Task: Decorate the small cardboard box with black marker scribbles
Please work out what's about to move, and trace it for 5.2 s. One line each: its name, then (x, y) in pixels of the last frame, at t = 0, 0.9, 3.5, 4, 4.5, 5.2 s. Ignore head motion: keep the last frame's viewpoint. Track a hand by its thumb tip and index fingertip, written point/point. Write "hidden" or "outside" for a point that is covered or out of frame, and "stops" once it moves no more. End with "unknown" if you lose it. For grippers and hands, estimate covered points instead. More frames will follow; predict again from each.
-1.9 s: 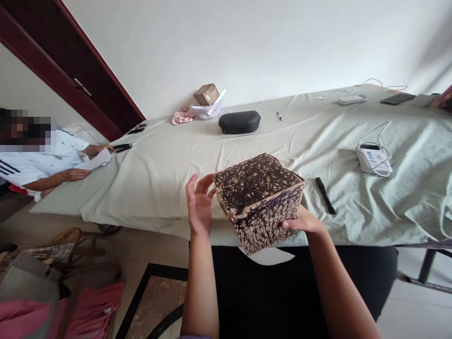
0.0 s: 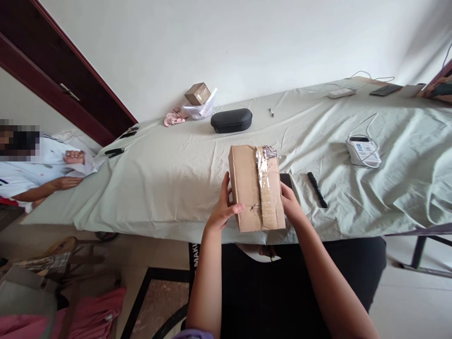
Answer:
scribbled cardboard box: (257, 187) (245, 183) hidden hidden (248, 187) (247, 186)
black marker: (317, 189) (317, 188) (226, 170) (224, 165) (336, 190) (315, 186)
black marker cap: (311, 177) (312, 178) (300, 178) stops
right hand: (271, 187)/(266, 178) (313, 188)/(322, 182) (221, 158)/(221, 163) (219, 156)/(221, 161) (313, 161)/(323, 161) (319, 192)/(319, 188)

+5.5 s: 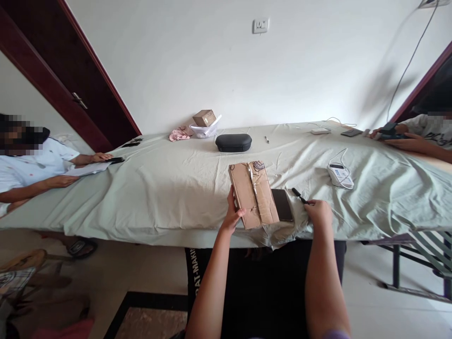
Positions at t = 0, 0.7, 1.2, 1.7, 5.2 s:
scribbled cardboard box: (254, 194) (254, 196) (254, 195) (254, 195) (258, 184)
black marker cap: (296, 192) (293, 186) (289, 188) (284, 190) (289, 192)
left hand: (245, 209)/(234, 185) (245, 210)/(234, 186) (245, 210)/(233, 186) (245, 209)/(234, 186) (217, 195)/(223, 182)
right hand: (306, 206)/(306, 203) (293, 187)/(293, 187) (301, 187)/(299, 193) (282, 189)/(282, 187) (272, 194)/(265, 181)

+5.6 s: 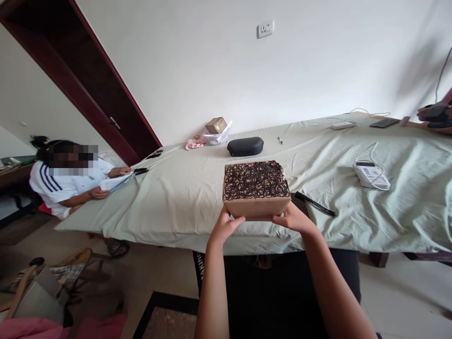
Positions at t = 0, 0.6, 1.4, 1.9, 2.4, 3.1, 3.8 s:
scribbled cardboard box: (256, 189) (245, 204) (251, 202) (253, 204) (253, 204) (248, 206) (248, 207)
black marker cap: (301, 196) (301, 196) (301, 196) (302, 195) (302, 194) (314, 193) (316, 196)
left hand: (244, 216)/(238, 203) (228, 208)/(219, 192) (252, 208)/(223, 188) (253, 221)/(227, 189) (252, 223)/(228, 188) (239, 216)/(224, 188) (237, 216)/(224, 189)

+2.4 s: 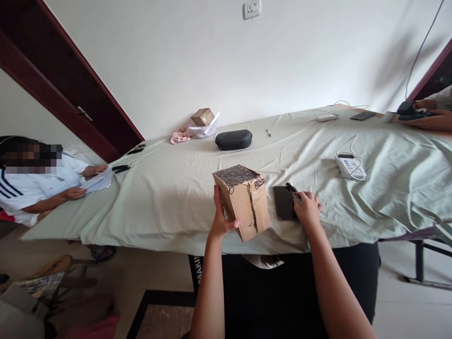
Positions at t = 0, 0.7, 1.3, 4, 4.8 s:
black marker: (296, 194) (306, 195) (308, 196) hidden (315, 208)
black marker cap: (290, 187) (300, 186) (302, 189) hidden (309, 196)
left hand: (242, 221)/(216, 186) (228, 215)/(213, 186) (226, 214)/(212, 186) (236, 212)/(229, 186) (216, 201)/(227, 191)
right hand: (296, 199)/(296, 195) (303, 194)/(303, 190) (305, 194)/(305, 192) (304, 187)/(278, 183) (282, 194)/(279, 187)

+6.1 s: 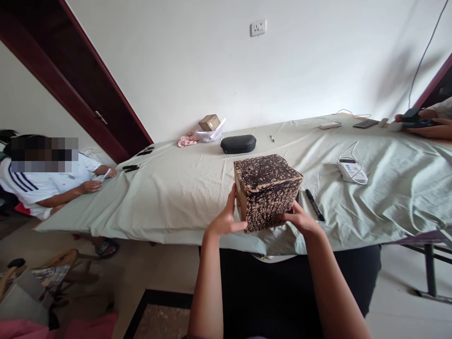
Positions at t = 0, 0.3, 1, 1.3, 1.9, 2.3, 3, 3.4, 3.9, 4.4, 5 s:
scribbled cardboard box: (267, 192) (259, 195) (263, 193) (252, 190) (249, 187) (248, 186) (247, 190) stops
black marker: (314, 204) (314, 204) (314, 204) (314, 204) (305, 190) (302, 191) (260, 181) (261, 186) (261, 187) (271, 189) (345, 191)
black marker cap: (309, 194) (309, 194) (309, 194) (309, 194) (301, 186) (296, 191) stops
left hand: (247, 224)/(235, 184) (236, 201)/(236, 186) (251, 210)/(238, 180) (256, 210)/(243, 180) (256, 208)/(242, 182) (256, 210)/(242, 184) (266, 213)/(243, 189) (265, 210)/(243, 189) (265, 209)/(243, 189) (264, 210)/(241, 188) (259, 211)/(241, 189)
right hand: (278, 216)/(274, 198) (278, 213)/(275, 185) (277, 207)/(269, 193) (290, 195)/(288, 187) (304, 191)/(307, 191) (304, 194)/(307, 186) (258, 167)/(252, 166) (257, 174)/(256, 176) (256, 177)/(256, 182) (268, 177)/(265, 182) (335, 190)/(335, 182)

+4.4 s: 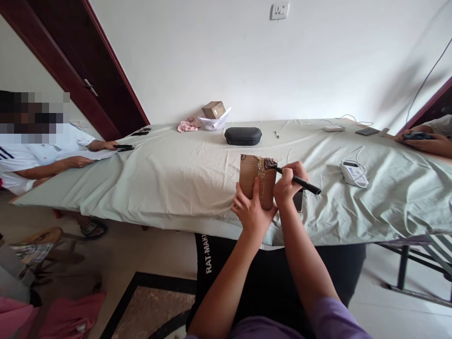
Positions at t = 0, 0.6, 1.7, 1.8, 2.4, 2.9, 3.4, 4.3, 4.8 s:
scribbled cardboard box: (258, 181) (256, 181) (254, 179) (254, 179) (253, 179) (254, 179) (253, 180) (253, 169) (261, 180)
black marker: (298, 181) (358, 191) (323, 194) (323, 192) (322, 195) (325, 181) (332, 198) (325, 196) (325, 196)
black marker cap: (306, 188) (306, 188) (306, 188) (306, 188) (303, 187) (324, 178) (314, 190) stops
left hand: (273, 203)/(254, 178) (268, 203)/(252, 180) (265, 203)/(251, 180) (265, 203)/(250, 180) (264, 203)/(249, 180) (263, 203)/(249, 180) (264, 203)/(249, 181) (256, 176)/(236, 162) (240, 175)/(243, 178)
right hand: (288, 169)/(284, 175) (347, 189)/(345, 182) (329, 199)/(325, 193) (327, 198)/(323, 193) (304, 191)/(302, 188) (317, 178)/(319, 185) (308, 191)/(307, 189) (272, 171)/(263, 170) unknown

